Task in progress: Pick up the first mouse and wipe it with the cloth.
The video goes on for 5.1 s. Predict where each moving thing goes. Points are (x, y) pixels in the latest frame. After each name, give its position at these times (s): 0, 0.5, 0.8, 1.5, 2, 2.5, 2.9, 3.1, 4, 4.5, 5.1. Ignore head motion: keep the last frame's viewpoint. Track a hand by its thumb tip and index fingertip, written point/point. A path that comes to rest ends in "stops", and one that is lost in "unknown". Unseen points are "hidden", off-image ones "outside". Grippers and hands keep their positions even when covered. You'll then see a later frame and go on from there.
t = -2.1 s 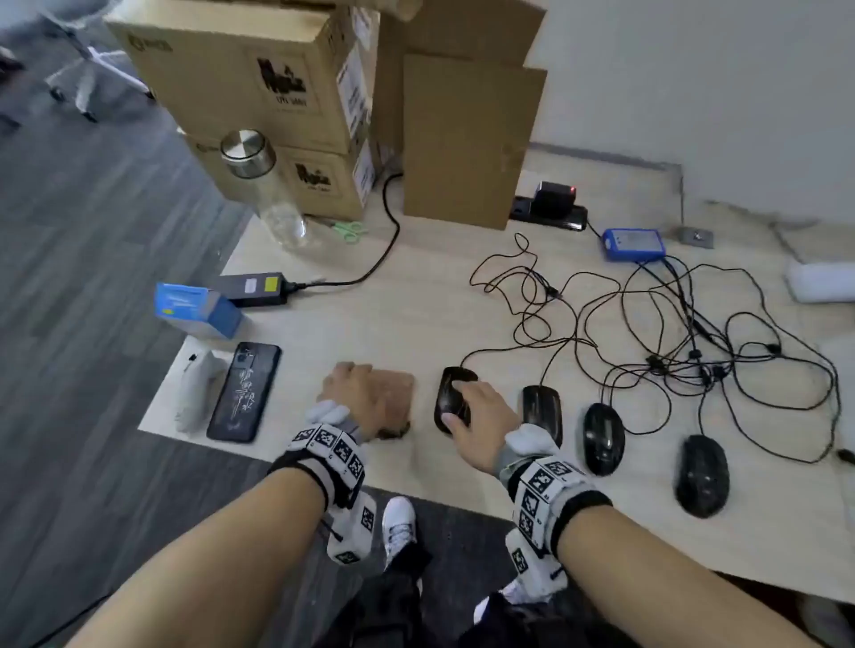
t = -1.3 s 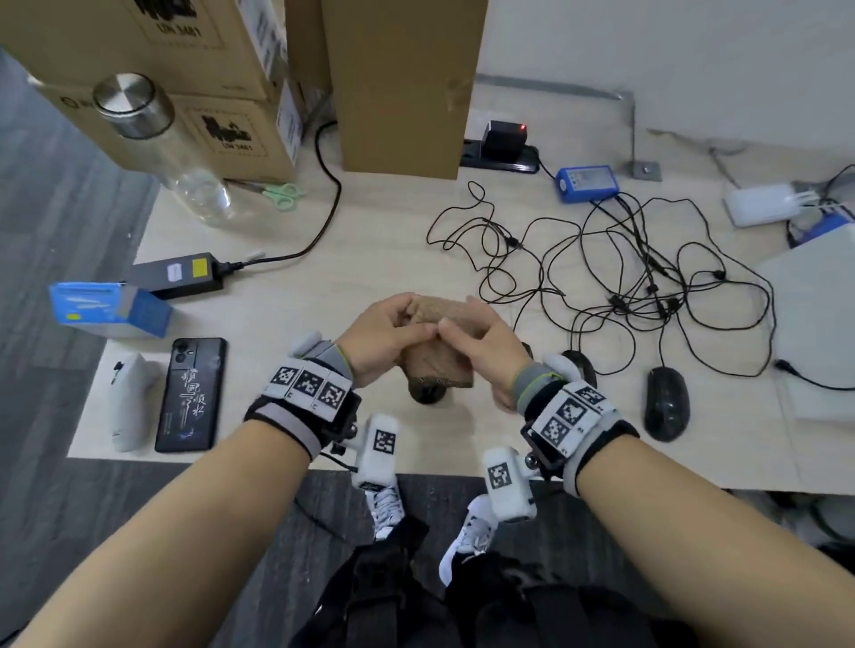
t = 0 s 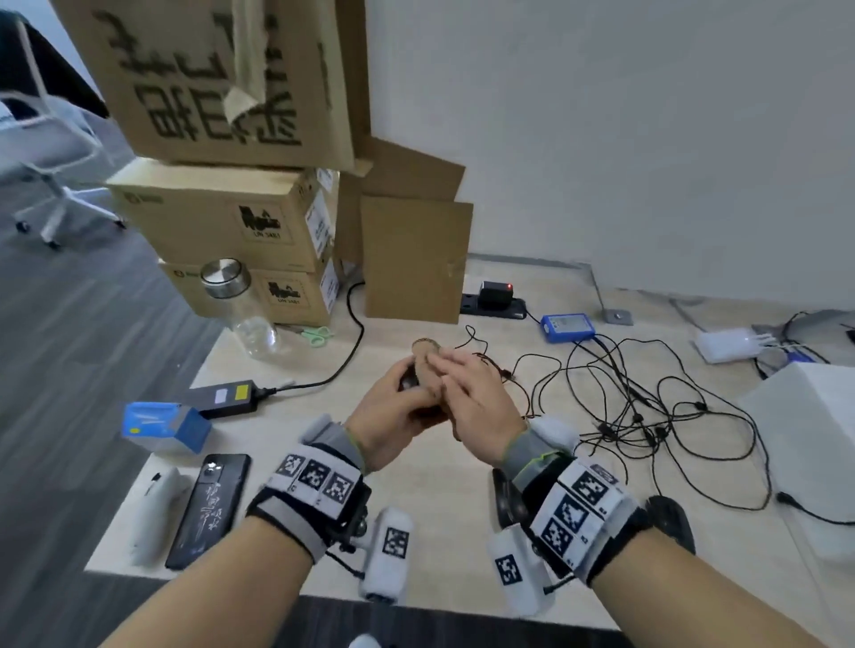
black wired mouse: (419, 393) (417, 370) (436, 355) (454, 340) (467, 328) (469, 341) (472, 350) (459, 374) (473, 358) (479, 345) (450, 346)
brown cloth: (427, 363) (434, 337) (463, 340) (447, 327) (517, 311) (499, 325) (498, 327) (474, 344) (501, 352) (524, 337) (480, 327)
left hand: (445, 394)/(451, 374) (408, 322)/(438, 331) (426, 329)/(446, 326) (419, 303)/(467, 331) (442, 317)/(458, 314) (452, 331)/(472, 336) (446, 319)/(489, 333) (438, 308)/(498, 330) (487, 380)/(492, 353) (482, 359)/(475, 339) (460, 323)/(466, 312)
right hand: (446, 380)/(423, 358) (429, 349)/(429, 335) (467, 312)/(458, 324) (441, 351)/(446, 348) (530, 299)/(521, 294) (504, 314)/(499, 302) (509, 313)/(498, 303) (471, 354)/(461, 330) (509, 332)/(498, 322) (537, 322)/(529, 314) (481, 363)/(477, 318)

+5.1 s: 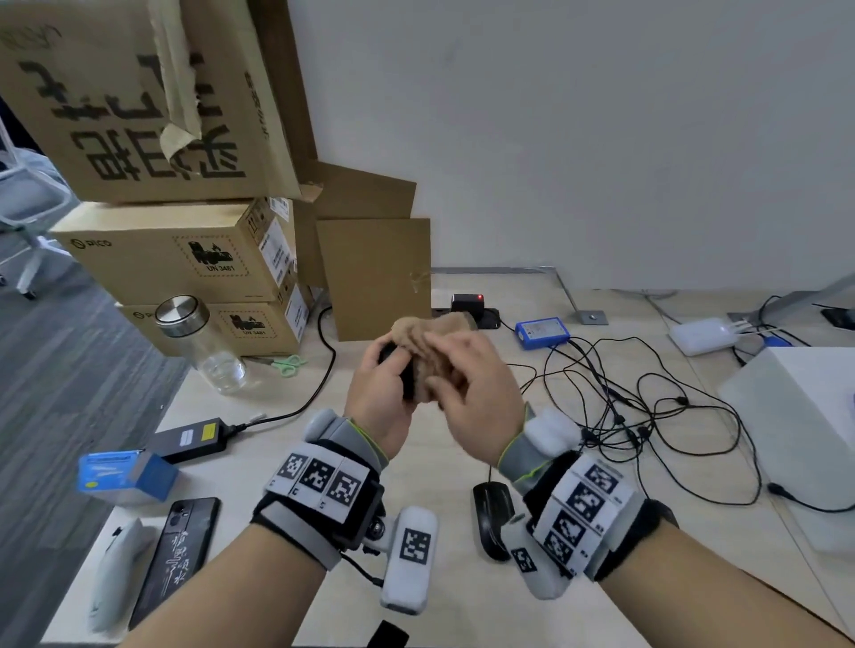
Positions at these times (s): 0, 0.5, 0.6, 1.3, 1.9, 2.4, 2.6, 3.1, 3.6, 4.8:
black wired mouse: (399, 367) (423, 374) (423, 371) (419, 343) (428, 361) (439, 351) (435, 358) (430, 340) (410, 348) (431, 369)
brown cloth: (427, 345) (439, 345) (424, 359) (473, 343) (451, 333) (484, 323) (461, 320) (490, 311) (438, 366) (462, 344)
left hand: (409, 343)/(416, 331) (417, 344)/(443, 355) (414, 342)/(442, 351) (416, 336)/(417, 329) (400, 312)/(449, 322) (388, 309)/(442, 318) (394, 308)/(449, 321) (404, 316)/(433, 320) (388, 329)/(423, 336) (412, 337)/(440, 369)
right hand: (431, 382)/(424, 336) (443, 351)/(444, 338) (424, 373)/(426, 353) (481, 309)/(468, 305) (455, 315)/(449, 317) (496, 301)/(483, 326) (471, 307)/(466, 316) (498, 302)/(493, 308) (447, 364)/(435, 358) (458, 332)/(454, 327)

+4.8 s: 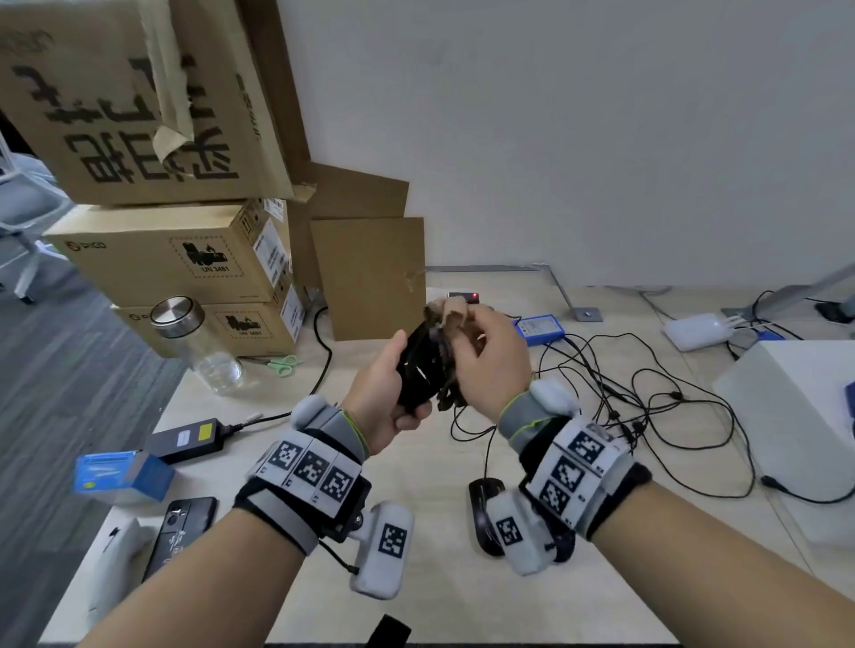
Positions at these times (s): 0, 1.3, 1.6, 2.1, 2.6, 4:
black wired mouse: (422, 365) (431, 370) (425, 371) (415, 372) (422, 360) (417, 341)
brown cloth: (453, 339) (456, 346) (422, 367) (439, 348) (459, 348) (448, 360)
left hand: (404, 334)/(431, 364) (414, 335)/(452, 358) (424, 343)/(440, 351) (409, 330)/(441, 346) (398, 330)/(436, 355) (400, 322)/(437, 314)
right hand: (449, 328)/(445, 322) (457, 333)/(450, 315) (421, 364)/(415, 346) (432, 339)/(435, 326) (452, 338)/(459, 326) (439, 328)/(455, 328)

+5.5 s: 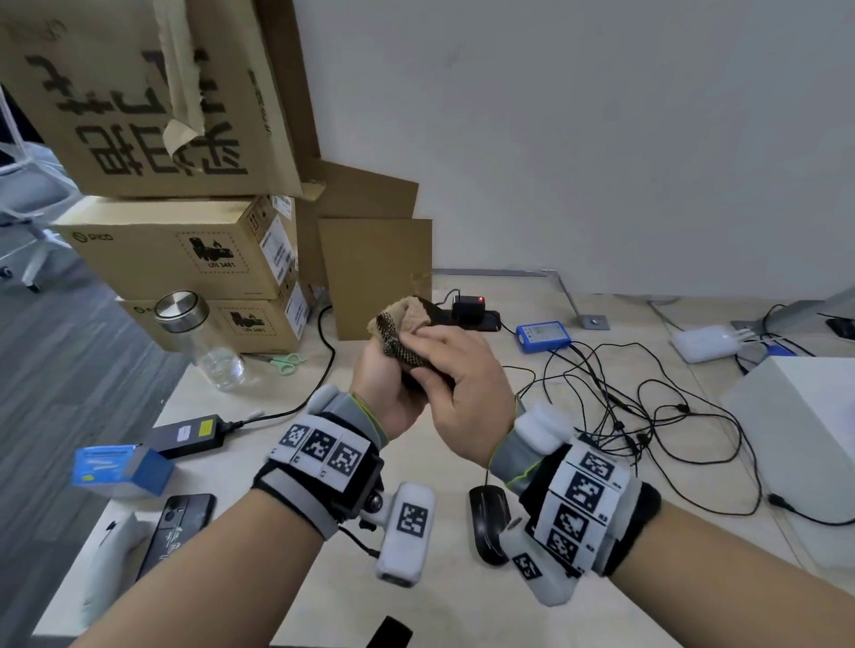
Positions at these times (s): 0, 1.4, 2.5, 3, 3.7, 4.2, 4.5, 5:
black wired mouse: (422, 334) (442, 356) (429, 345) (426, 361) (414, 359) (429, 345) (429, 358) (409, 366)
brown cloth: (402, 331) (450, 301) (464, 314) (446, 315) (461, 303) (455, 322) (460, 318) (420, 344)
left hand: (406, 316)/(432, 321) (427, 320)/(461, 339) (414, 317)/(457, 341) (418, 317)/(457, 343) (405, 319)/(432, 344) (386, 320)/(416, 316) (400, 322)/(439, 316) (382, 305)/(433, 310)
right hand: (417, 364)/(401, 334) (466, 285)/(457, 295) (473, 288)/(469, 299) (452, 311)/(443, 299) (483, 275)/(472, 270) (474, 304)/(465, 306) (487, 276)/(476, 276) (434, 359)/(429, 312)

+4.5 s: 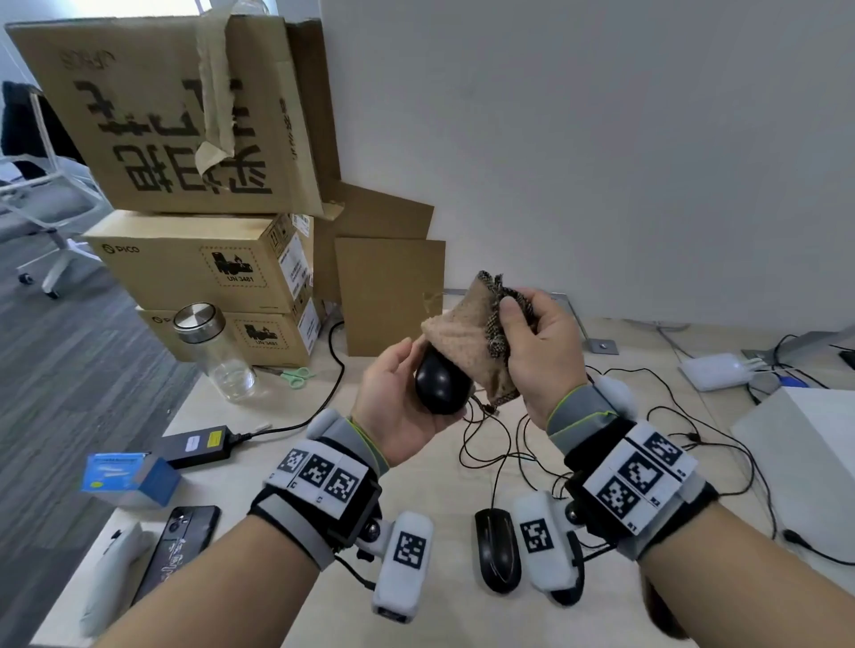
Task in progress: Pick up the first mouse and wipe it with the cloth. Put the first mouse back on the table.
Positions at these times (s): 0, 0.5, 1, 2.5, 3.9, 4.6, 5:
black wired mouse: (442, 377) (420, 384) (433, 373) (409, 391) (397, 463) (382, 520) (369, 568)
brown cloth: (474, 338) (435, 362) (454, 333) (434, 394) (450, 419) (454, 376) (447, 410)
left hand: (415, 340)/(453, 335) (398, 323)/(447, 329) (400, 319)/(458, 333) (388, 342)/(440, 356) (426, 433)/(423, 393) (412, 516)/(410, 502) (391, 564)/(392, 542)
right hand: (502, 298)/(491, 297) (449, 378)/(444, 331) (458, 325)/(448, 322) (439, 376)/(431, 364) (451, 371)/(433, 394) (461, 318)/(450, 343) (449, 355)/(438, 379)

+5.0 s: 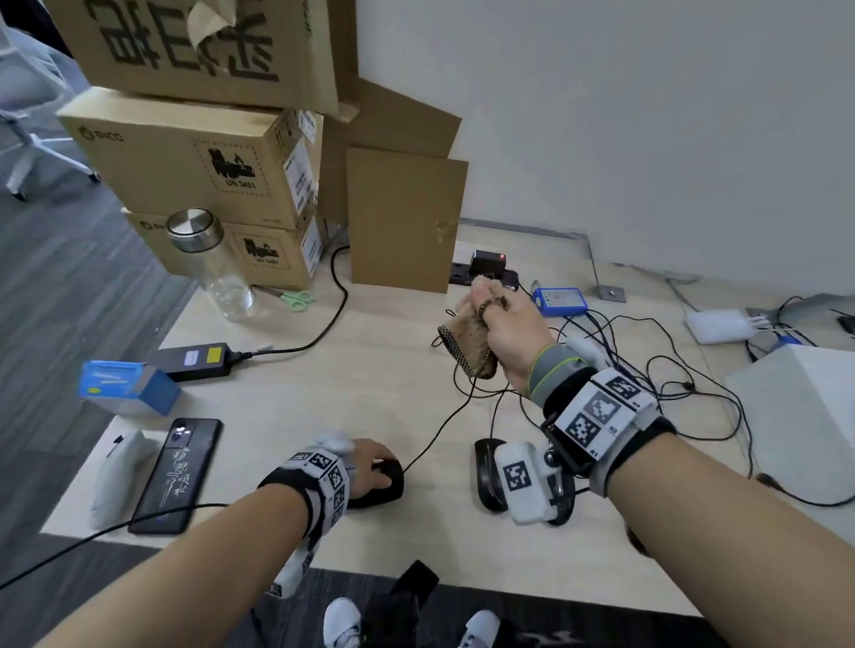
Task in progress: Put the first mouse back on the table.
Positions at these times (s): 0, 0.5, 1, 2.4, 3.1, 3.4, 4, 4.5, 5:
black wired mouse: (375, 484) (365, 482) (353, 481) stops
brown cloth: (469, 338) (466, 345) (531, 267) (537, 265) (512, 319) (501, 302) (525, 271) (487, 300) (500, 298)
left hand: (396, 481)/(395, 462) (461, 386)/(463, 383) (409, 406)/(405, 411) (401, 421)/(396, 393) (493, 329)/(501, 344) (494, 320)/(493, 334) (403, 404)/(375, 397) (447, 317)/(437, 316) (448, 272)/(463, 281)
right hand: (476, 281)/(462, 305) (479, 298)/(461, 317) (556, 209)/(535, 232) (566, 201)/(543, 226) (521, 262)/(502, 280) (507, 276)/(494, 283) (547, 219)/(530, 229) (509, 252)/(488, 253) (524, 255)/(507, 257)

